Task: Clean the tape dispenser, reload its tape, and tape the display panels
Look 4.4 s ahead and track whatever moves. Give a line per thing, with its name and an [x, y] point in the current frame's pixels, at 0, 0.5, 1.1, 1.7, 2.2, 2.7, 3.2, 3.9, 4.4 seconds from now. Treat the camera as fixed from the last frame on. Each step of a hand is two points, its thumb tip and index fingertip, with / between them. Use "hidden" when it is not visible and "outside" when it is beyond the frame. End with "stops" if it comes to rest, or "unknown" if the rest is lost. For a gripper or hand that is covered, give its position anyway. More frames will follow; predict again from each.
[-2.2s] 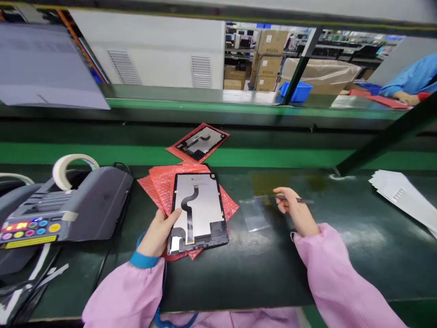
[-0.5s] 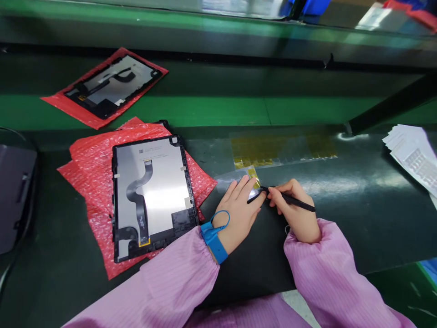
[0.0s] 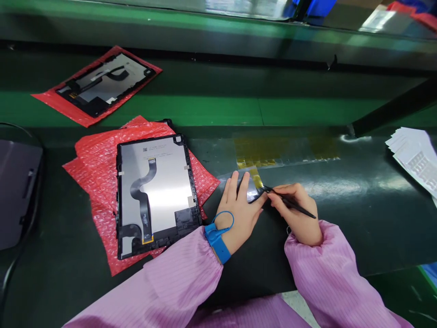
black tweezers: [290, 202] [312, 207] [300, 222] [284, 218] [285, 221] [284, 218] [291, 223] [187, 268] [176, 264]
clear plastic backing sheet: [243, 187] [247, 200] [265, 202] [262, 200] [262, 200] [263, 200] [265, 203] [266, 209] [266, 209]
yellow tape piece: hidden hidden hidden hidden hidden [254, 217] [251, 220] [140, 255] [128, 252]
left hand: [257, 207]/[265, 194] [254, 233]/[262, 232] [260, 251]/[267, 229] [262, 252]/[264, 232] [261, 252]/[264, 232] [262, 251]/[263, 233] [262, 259]/[266, 230] [131, 272]/[137, 259] [132, 261]/[138, 263]
right hand: [270, 196]/[276, 196] [289, 207]/[277, 202] [292, 218]/[287, 214] [269, 219]/[276, 220] [271, 219]/[278, 221] [267, 215]/[275, 218] [276, 218]/[285, 225] [175, 262]/[182, 272] [166, 257]/[171, 267]

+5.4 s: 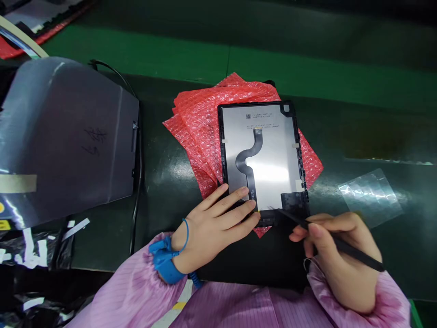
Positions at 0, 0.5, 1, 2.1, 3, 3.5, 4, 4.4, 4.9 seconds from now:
display panel with flex cable: [262, 161] [262, 161] [262, 161] [262, 161] [262, 161] [258, 153] [263, 84] [266, 46] [266, 46]
red bubble wrap sleeve: [249, 153] [249, 153] [249, 153] [249, 153] [249, 153] [249, 150] [257, 75] [261, 30] [261, 30]
black tweezers: [333, 240] [356, 252] [398, 275] [270, 153] [318, 146] [328, 139] [396, 164] outside [415, 222]
yellow tape piece: [254, 232] [255, 242] [255, 242] hidden hidden hidden hidden hidden hidden
white tape strip: hidden outside [185, 256] [246, 180] [238, 161] [238, 161] hidden hidden hidden
left hand: [235, 219]/[260, 217] [65, 291]/[104, 256] [178, 286]/[183, 259] [258, 210]/[250, 196] [264, 212]/[252, 186] [268, 207]/[262, 182] [262, 212]/[266, 189] [328, 228]/[331, 210] [341, 229]/[347, 216]

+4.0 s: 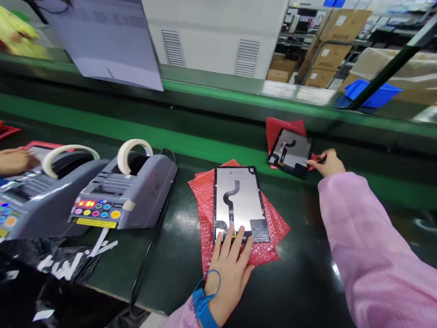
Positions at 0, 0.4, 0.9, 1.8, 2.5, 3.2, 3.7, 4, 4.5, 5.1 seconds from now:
display panel with flex cable: [258, 162] [261, 141] stops
red bubble wrap sleeve: [253, 156] [257, 135] stops
black tweezers: [333, 230] [379, 252] [375, 291] [402, 317] [267, 244] [264, 249] [266, 249] [276, 248] [274, 244] [271, 240]
yellow tape piece: hidden hidden [330, 275] [342, 290] [235, 236] [236, 237] stops
white tape strip: hidden hidden hidden hidden hidden hidden hidden hidden [111, 245] [239, 248]
left hand: [248, 261]/[252, 239] [301, 285]/[303, 268] [319, 293]/[323, 280] [320, 305]/[327, 290] [226, 248]/[234, 228] [225, 246]/[235, 229] [225, 247]/[236, 241] [225, 250]/[242, 238] [91, 254]/[104, 259] [231, 274]/[236, 252]

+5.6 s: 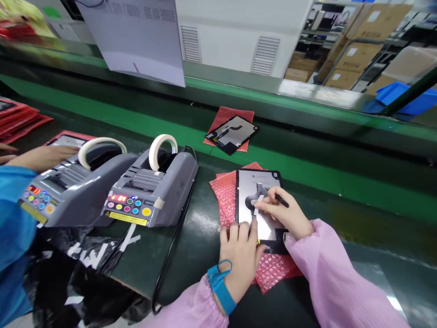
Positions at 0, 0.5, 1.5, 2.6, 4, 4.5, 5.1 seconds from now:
red bubble wrap sleeve: [258, 223] [258, 223] [264, 222] [332, 165] stops
black tweezers: [280, 199] [267, 199] [308, 202] [409, 182] outside [335, 279] [300, 265]
yellow tape piece: hidden hidden hidden hidden [361, 310] [282, 262] [261, 255]
white tape strip: [257, 206] [251, 208] [248, 200] hidden hidden hidden hidden
left hand: [262, 244]/[255, 222] [263, 241]/[255, 222] [259, 239]/[257, 220] [256, 239]/[261, 220] [348, 319]/[358, 302] [280, 298]/[289, 302] [252, 265]/[257, 262]
right hand: [256, 204]/[275, 202] [246, 203]/[264, 200] [285, 204]/[304, 205] [384, 168]/[395, 179] outside [305, 268]/[317, 279] [276, 253]/[284, 267]

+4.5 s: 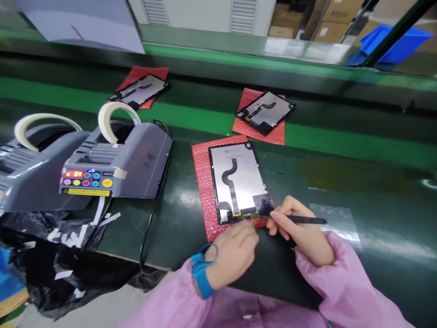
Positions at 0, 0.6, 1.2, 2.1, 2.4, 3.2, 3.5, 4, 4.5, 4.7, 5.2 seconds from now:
black tweezers: [295, 219] [267, 214] [267, 214] [287, 221] [282, 229] [258, 196] [266, 193] [246, 179] [240, 177] [237, 176] [261, 164]
yellow tape piece: [255, 216] [237, 213] stops
white tape strip: hidden hidden hidden [95, 219] [116, 214] [232, 206] [240, 194] [231, 187] [227, 183] stops
left hand: [252, 244]/[260, 245] [227, 223]/[232, 220] [227, 222]/[234, 220] [89, 230]/[123, 220] [113, 223]/[121, 231] [227, 228]/[233, 215] [227, 225]/[234, 204] [245, 222]/[233, 198] [245, 219]/[233, 197] [246, 218]/[233, 196] [241, 221]/[234, 196]
right hand: [270, 214]/[282, 222] [246, 208]/[255, 219] [245, 208]/[255, 218] [266, 211]/[263, 212] [262, 212]/[256, 216] [234, 210]/[252, 199] [235, 189]/[259, 188] [222, 181]/[242, 179] [219, 178]/[236, 177] [215, 176]/[234, 173] [249, 165]/[263, 160]

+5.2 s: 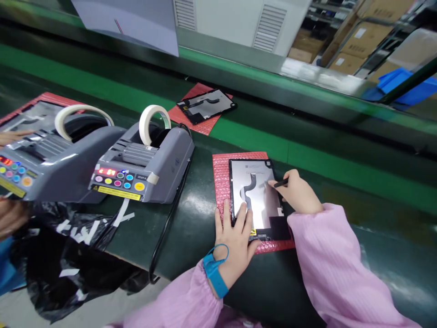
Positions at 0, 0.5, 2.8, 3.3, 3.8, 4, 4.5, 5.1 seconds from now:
display panel with flex cable: [257, 199] [287, 128] hidden hidden hidden hidden hidden hidden
red bubble wrap sleeve: [249, 202] [277, 141] hidden hidden hidden hidden hidden hidden
black tweezers: [281, 183] [315, 126] hidden hidden hidden hidden hidden hidden
yellow tape piece: [253, 232] [270, 160] hidden hidden hidden hidden hidden hidden
left hand: [255, 239]/[251, 212] [247, 230]/[248, 207] unknown
right hand: [268, 182]/[283, 179] [295, 125]/[313, 127] unknown

